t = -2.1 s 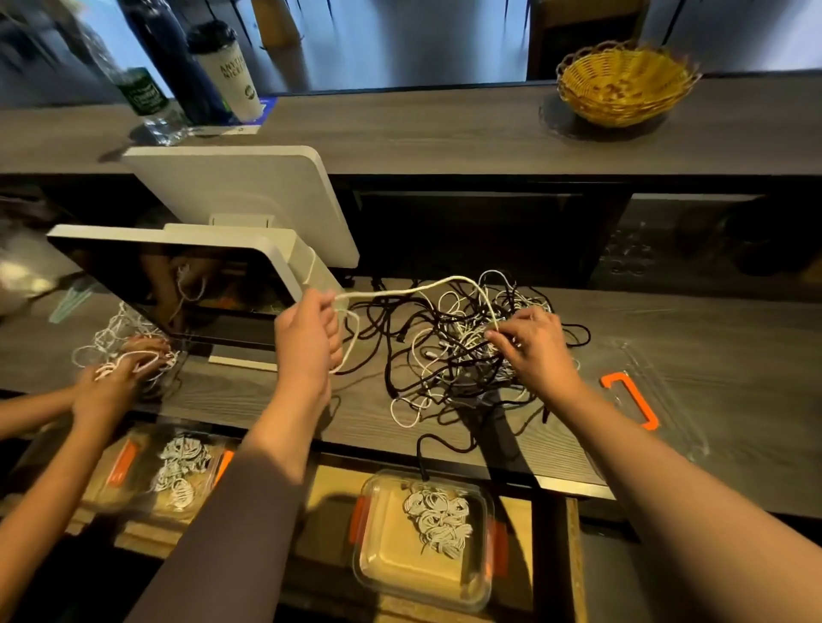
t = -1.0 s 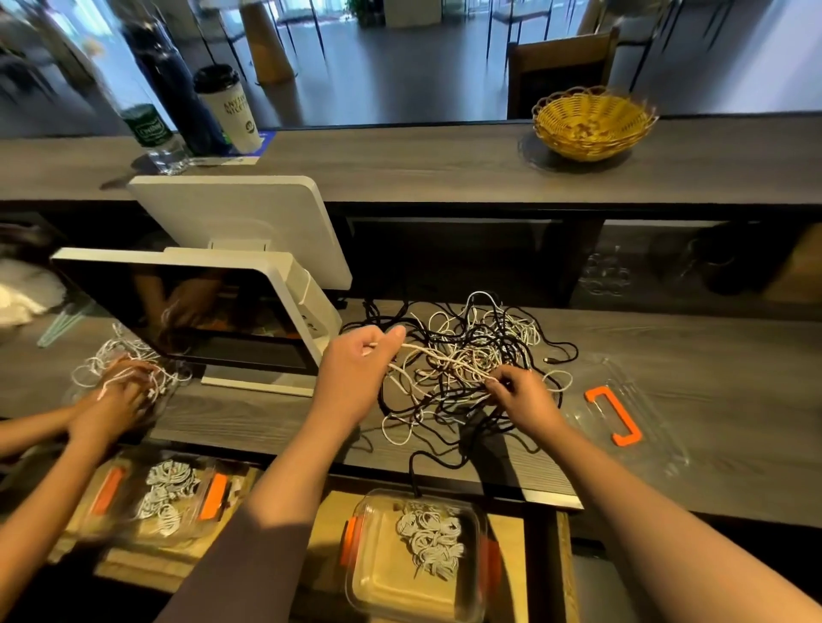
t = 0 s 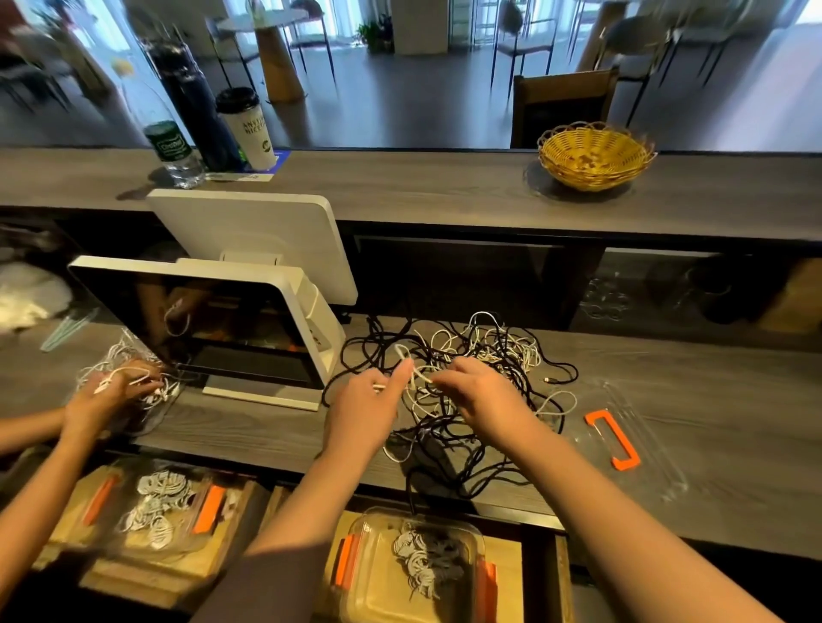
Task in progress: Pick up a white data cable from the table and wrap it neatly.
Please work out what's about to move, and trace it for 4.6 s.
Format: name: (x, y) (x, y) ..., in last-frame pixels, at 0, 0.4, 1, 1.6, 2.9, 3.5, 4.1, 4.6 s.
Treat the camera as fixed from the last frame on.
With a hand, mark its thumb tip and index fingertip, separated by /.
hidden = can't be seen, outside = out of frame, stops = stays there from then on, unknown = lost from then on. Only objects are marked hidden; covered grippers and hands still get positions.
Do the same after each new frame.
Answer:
white data cable: (416, 372) (409, 360) (446, 417) (498, 410) (437, 433) (419, 497) (480, 467) (426, 424)
left hand: (409, 358)/(394, 402) (389, 351)/(391, 378) (424, 362)/(440, 345) (490, 385)/(502, 407) (409, 370)/(464, 360) (444, 391)/(486, 424) (521, 511)/(550, 552) (400, 398)/(456, 402)
right hand: (444, 393)/(424, 372) (456, 397)/(457, 399) (480, 370)/(470, 358) (525, 405)/(515, 446) (460, 446)/(474, 497) (415, 512)/(406, 533) (495, 443)/(527, 445) (488, 444)/(487, 462)

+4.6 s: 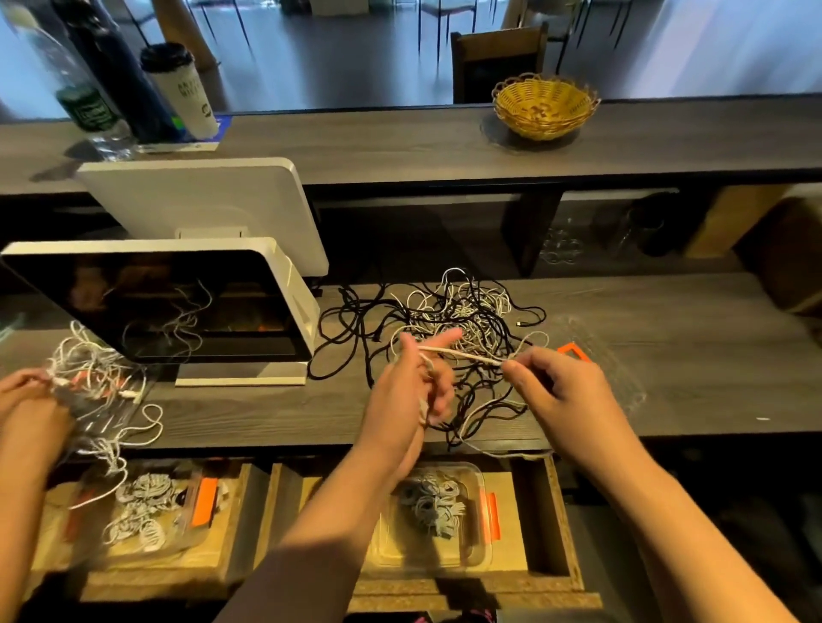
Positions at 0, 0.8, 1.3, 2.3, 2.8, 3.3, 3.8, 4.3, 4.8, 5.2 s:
white data cable: (443, 357) (371, 375) (427, 395) (442, 398) (410, 403) (367, 392) (412, 417) (446, 459) (477, 410) (459, 388)
left hand: (419, 335)/(466, 335) (324, 320)/(379, 309) (415, 335)/(467, 400) (444, 359)/(491, 368) (382, 348)/(434, 341) (329, 340)/(376, 330) (396, 348)/(441, 368) (469, 372)/(507, 437) (509, 432)/(529, 461) (465, 341)/(499, 337)
right hand: (503, 365)/(503, 382) (407, 442)/(394, 450) (421, 431)/(407, 442) (527, 375)/(526, 384) (457, 427)/(454, 443) (427, 462)/(440, 489) (408, 493)/(426, 516) (449, 414)/(455, 413) (512, 366)/(530, 376) (525, 354)/(533, 373)

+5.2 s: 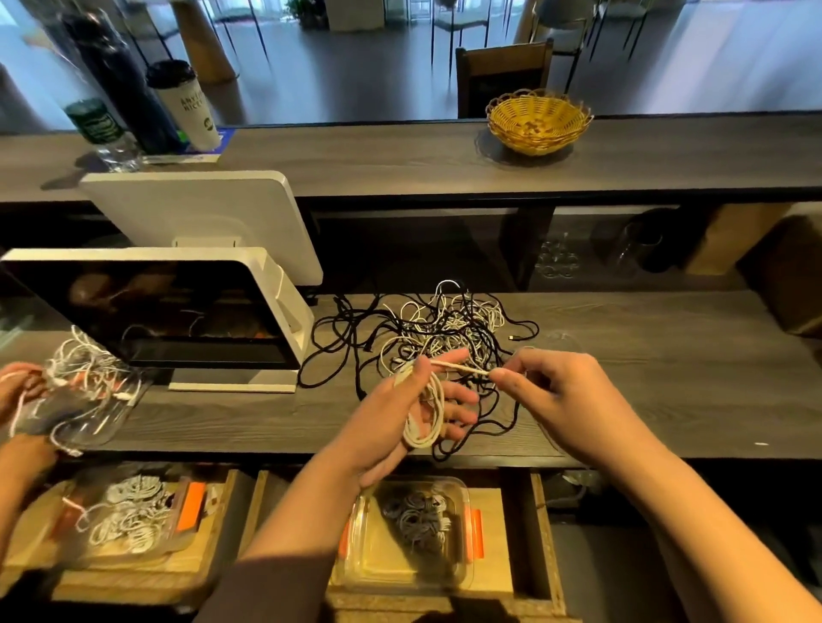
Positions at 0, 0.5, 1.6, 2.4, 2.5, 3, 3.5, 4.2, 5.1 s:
white data cable: (425, 405) (412, 378) (476, 429) (471, 391) (470, 392) (468, 412) (479, 437) (462, 417) (459, 411)
left hand: (432, 357)/(469, 354) (372, 340)/(403, 315) (505, 370)/(512, 412) (440, 347)/(488, 339) (436, 348)/(488, 339) (448, 377)/(473, 368) (477, 376)/(458, 429) (448, 372)/(456, 404) (437, 378)/(439, 410)
right hand: (492, 372)/(500, 391) (479, 409)/(479, 427) (489, 388)/(494, 391) (454, 422)/(455, 433) (455, 426)/(462, 437) (457, 440)/(458, 439) (473, 434)/(471, 437) (471, 436)/(465, 432) (458, 464)/(442, 456)

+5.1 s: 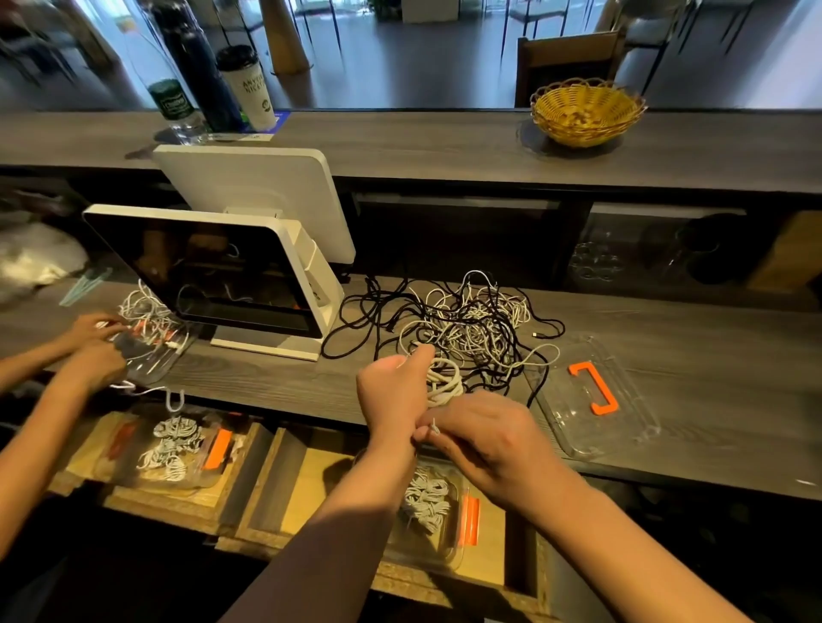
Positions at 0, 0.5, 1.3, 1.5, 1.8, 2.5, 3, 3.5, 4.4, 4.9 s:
white data cable: (441, 383) (451, 383) (470, 409) (474, 407) (477, 408) (465, 378) (468, 373) (463, 366) (465, 356) (464, 354)
left hand: (430, 353)/(424, 381) (430, 337)/(456, 381) (478, 418)/(472, 407) (468, 411)/(470, 404) (449, 400)/(468, 394) (469, 376)/(466, 378) (473, 371)/(468, 367) (465, 364)/(464, 351) (456, 346)/(459, 345) (449, 343)/(456, 345)
right hand: (424, 426)/(414, 420) (449, 352)/(445, 372) (453, 382)/(466, 407) (455, 392)/(454, 408) (456, 383)/(451, 405) (472, 356)/(472, 392) (473, 353)/(464, 374) (467, 345)/(470, 380) (468, 359)/(461, 359) (466, 359)/(460, 350)

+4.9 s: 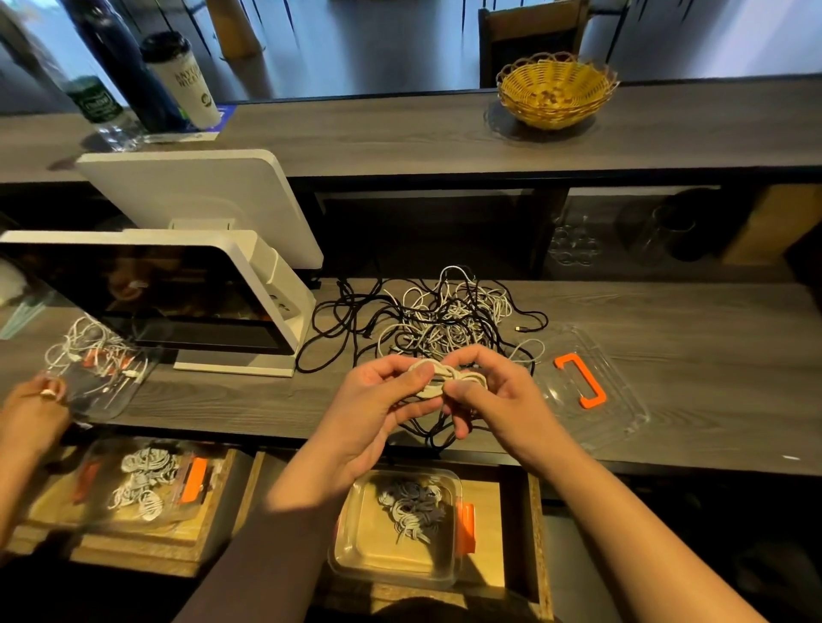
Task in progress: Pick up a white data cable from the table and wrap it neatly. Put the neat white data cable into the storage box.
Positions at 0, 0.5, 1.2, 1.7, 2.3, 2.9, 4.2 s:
white data cable: (446, 379) (434, 391) (455, 390) (458, 391) (460, 386) (461, 376) (400, 495)
left hand: (428, 371)/(436, 368) (430, 373)/(407, 382) (444, 391)/(431, 418) (438, 388)/(445, 424) (435, 385)/(429, 427) (438, 372)/(435, 423) (384, 476)/(373, 459)
right hand: (449, 383)/(441, 374) (443, 389)/(427, 392) (448, 397)/(442, 388) (462, 386)/(456, 387) (450, 393)/(448, 383) (480, 372)/(442, 373) (416, 485)/(426, 464)

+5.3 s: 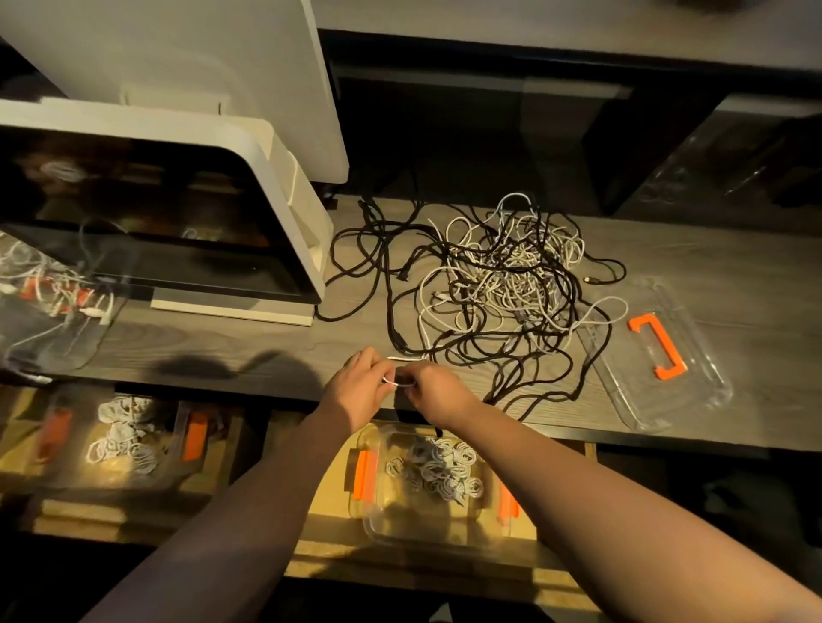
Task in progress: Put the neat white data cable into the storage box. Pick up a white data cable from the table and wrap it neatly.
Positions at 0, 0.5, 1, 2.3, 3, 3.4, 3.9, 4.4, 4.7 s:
white data cable: (401, 375) (418, 374) (463, 362) (518, 308) (513, 340) (474, 348) (545, 308) (543, 379) (499, 360)
left hand: (394, 382)/(393, 377) (407, 381)/(396, 388) (419, 339)/(472, 341) (396, 345)/(423, 376) (532, 338)/(542, 408) (481, 368)/(488, 450) (452, 364)/(467, 377) (526, 313)/(523, 372) (509, 308)/(495, 378)
right hand: (411, 392)/(399, 382) (444, 370)/(454, 381) (454, 407)/(438, 424) (617, 216)/(595, 209) (546, 346)/(552, 346) (544, 302)/(541, 312) (619, 201)/(588, 203) (534, 320)/(514, 315) (517, 296)/(515, 303)

